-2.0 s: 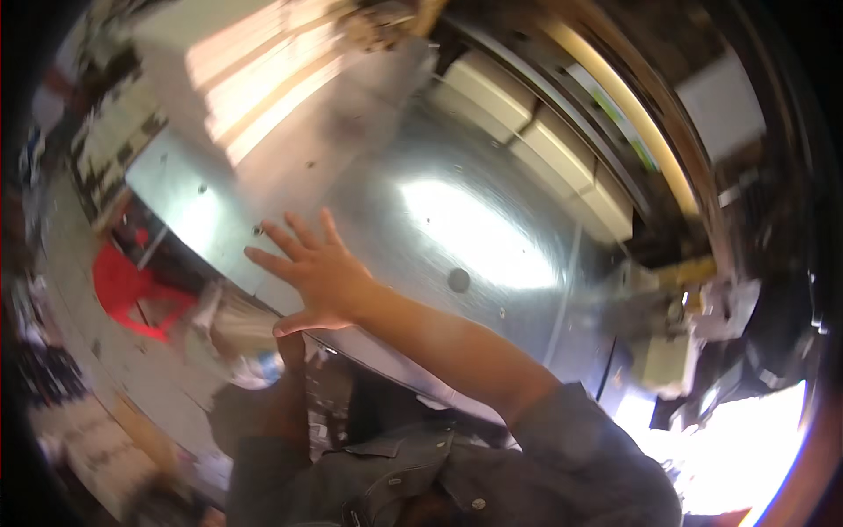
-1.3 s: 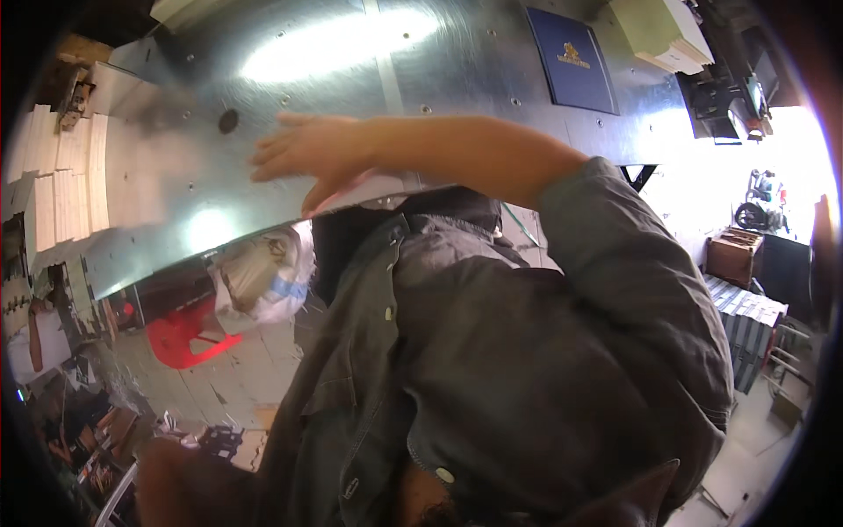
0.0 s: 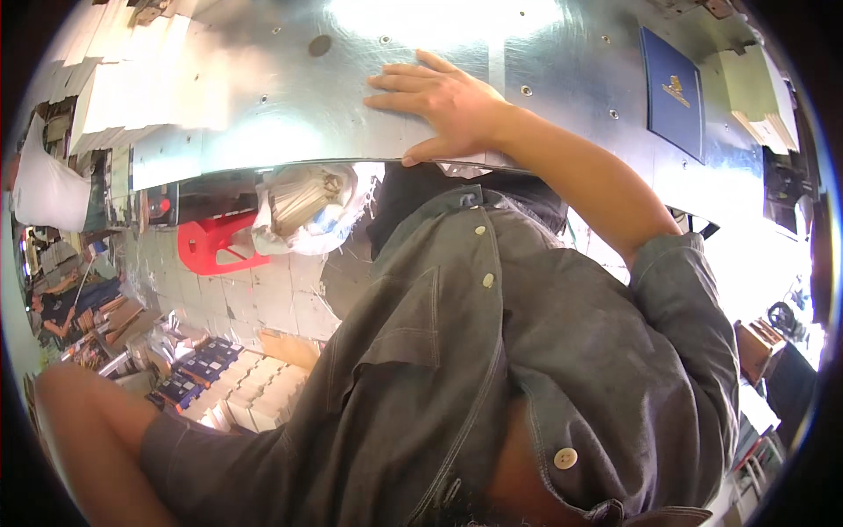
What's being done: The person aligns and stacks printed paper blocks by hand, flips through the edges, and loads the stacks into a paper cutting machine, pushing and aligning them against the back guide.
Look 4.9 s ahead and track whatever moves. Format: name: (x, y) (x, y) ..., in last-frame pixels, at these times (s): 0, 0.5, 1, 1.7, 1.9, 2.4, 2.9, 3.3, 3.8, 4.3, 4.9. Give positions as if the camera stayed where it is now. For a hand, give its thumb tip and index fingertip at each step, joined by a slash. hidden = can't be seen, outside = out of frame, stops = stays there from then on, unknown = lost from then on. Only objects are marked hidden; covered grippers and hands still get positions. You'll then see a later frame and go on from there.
stack of cream paper book blocks: outside outside outside outside outside outside outside outside outside outside (349, 120)
left hand: (172, 269)/(175, 238) (169, 264)/(174, 236) (182, 244)/(192, 220) (158, 230)/(170, 205) (114, 255)/(122, 221) outside outside outside outside (411, 84)/(408, 63) (403, 153)/(403, 129)

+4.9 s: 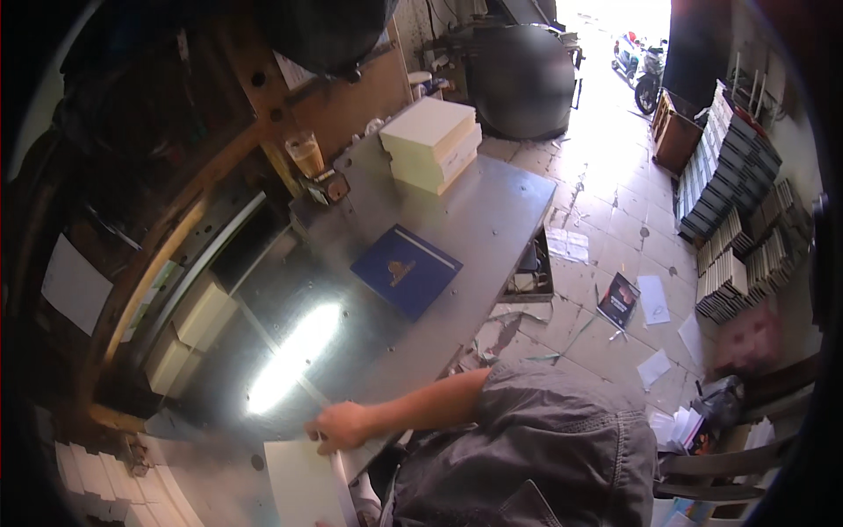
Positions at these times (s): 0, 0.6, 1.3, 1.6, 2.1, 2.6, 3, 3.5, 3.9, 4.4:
stack of cream paper book blocks: (307, 485) (318, 473) (323, 447) (319, 451) (305, 446) (296, 440) (294, 437) (286, 431) (286, 436) (294, 428)
left hand: (354, 475)/(345, 460) (333, 462)/(314, 450) (317, 477)/(274, 462) (325, 475)/(293, 448) (337, 464)/(313, 440) (340, 463)/(317, 441) (341, 462)/(317, 442) (346, 465)/(328, 455) stops
right hand: (326, 453)/(320, 435) (346, 466)/(318, 443) (386, 427)/(364, 393) (368, 429)/(341, 399) (321, 390)/(309, 376) (337, 426)/(321, 419) (331, 419)/(318, 415) (303, 375)/(277, 367) (340, 435)/(320, 426) (293, 369)/(269, 364)

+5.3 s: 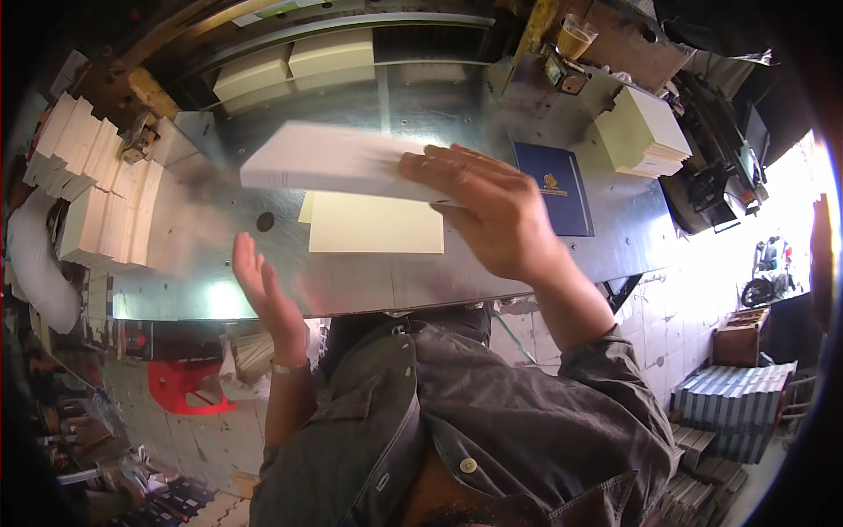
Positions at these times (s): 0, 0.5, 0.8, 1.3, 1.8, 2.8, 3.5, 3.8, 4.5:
stack of cream paper book blocks: (369, 198) (376, 211) (363, 245) (305, 307) (359, 235) (370, 253) (362, 253) (362, 259) (365, 260)
left hand: (265, 260)/(240, 235) (318, 210)/(307, 188) (318, 295)/(283, 277) (287, 340)/(278, 326) (327, 292)/(300, 247) (334, 292)/(307, 255) (341, 295)/(329, 269) (340, 297)/(328, 270) (346, 301)/(333, 274)
right hand: (437, 203)/(411, 174) (422, 218)/(429, 166) (409, 225)/(389, 179) (333, 271)/(318, 210) (408, 255)/(415, 186) (413, 270)/(446, 198) (418, 276)/(421, 218) (417, 280)/(424, 226) (418, 280)/(426, 231)

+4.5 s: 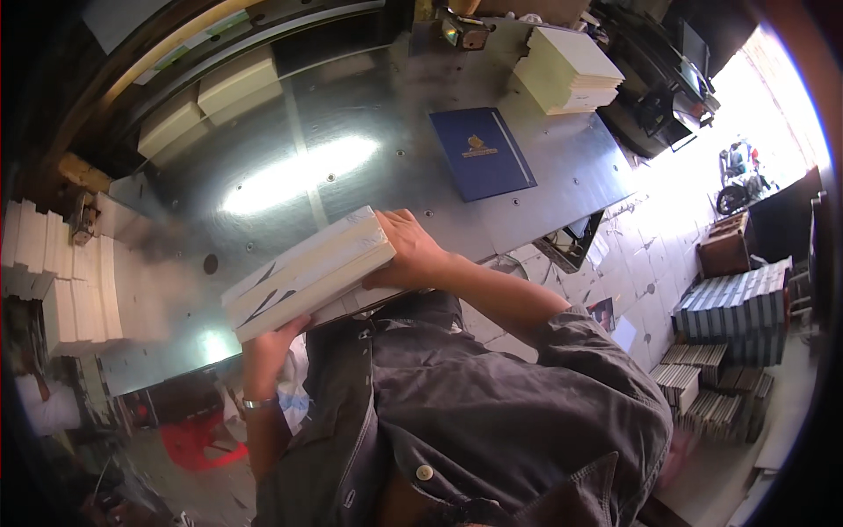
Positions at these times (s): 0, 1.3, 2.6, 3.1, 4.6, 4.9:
stack of cream paper book blocks: (311, 277) (323, 267) (35, 329) (45, 320) (55, 315) (55, 315)
left hand: (306, 320)/(286, 298) (307, 322)/(290, 292) (196, 297)/(168, 300) unknown
right hand: (368, 281)/(361, 230) (378, 264)/(360, 216) (35, 289)/(46, 290) (43, 284)/(53, 283) (263, 85)/(290, 84) (276, 65)/(309, 62)

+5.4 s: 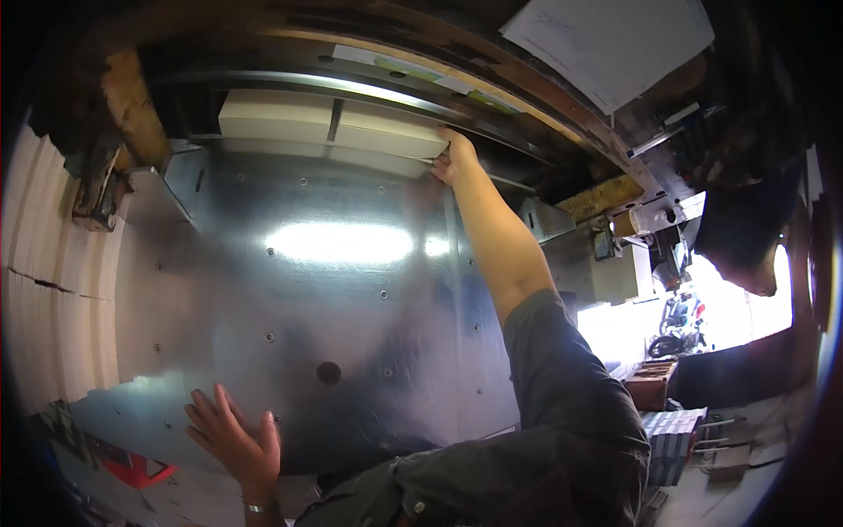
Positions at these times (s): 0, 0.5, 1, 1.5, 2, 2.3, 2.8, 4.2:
stack of cream paper book blocks: (390, 130) (411, 153) (430, 315) (351, 419) (325, 447) (382, 452) (453, 444) (480, 427)
left hand: (261, 417)/(213, 389) (257, 410)/(211, 387) (316, 430)/(277, 414) (393, 415)/(374, 387) (312, 470)/(299, 443) (342, 490)/(300, 458) (406, 464)/(424, 438) (441, 465)/(448, 464)
right hand: (437, 128)/(442, 141) (444, 173)/(443, 167) (467, 303)/(455, 280) (400, 411)/(377, 383) (392, 450)/(369, 395) (453, 456)/(447, 412) (472, 441)/(483, 407) (499, 396)/(499, 383)

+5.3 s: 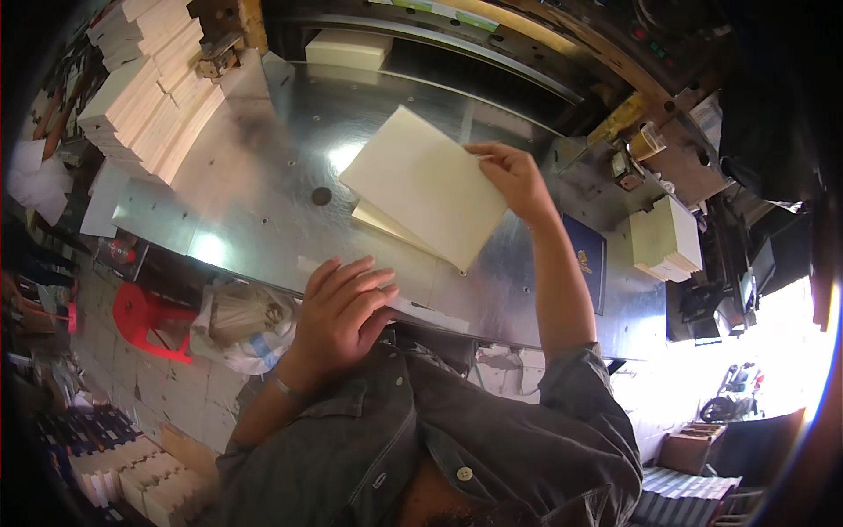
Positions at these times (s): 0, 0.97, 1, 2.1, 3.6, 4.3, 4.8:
stack of cream paper book blocks: (419, 204) (422, 204) (418, 204) (321, 296) (407, 259) (386, 270) (377, 276)
left hand: (387, 310)/(388, 295) (375, 187)/(369, 162) (369, 185)/(363, 164) (280, 323)/(275, 308) (341, 262)/(338, 241) (302, 289)/(307, 254) (300, 302)/(299, 280)
right hand: (478, 173)/(464, 157) (491, 210)/(505, 190) (488, 210)/(504, 189) (365, 278)/(354, 216) (463, 276)/(475, 236) (449, 295)/(453, 259) (428, 304)/(467, 255)

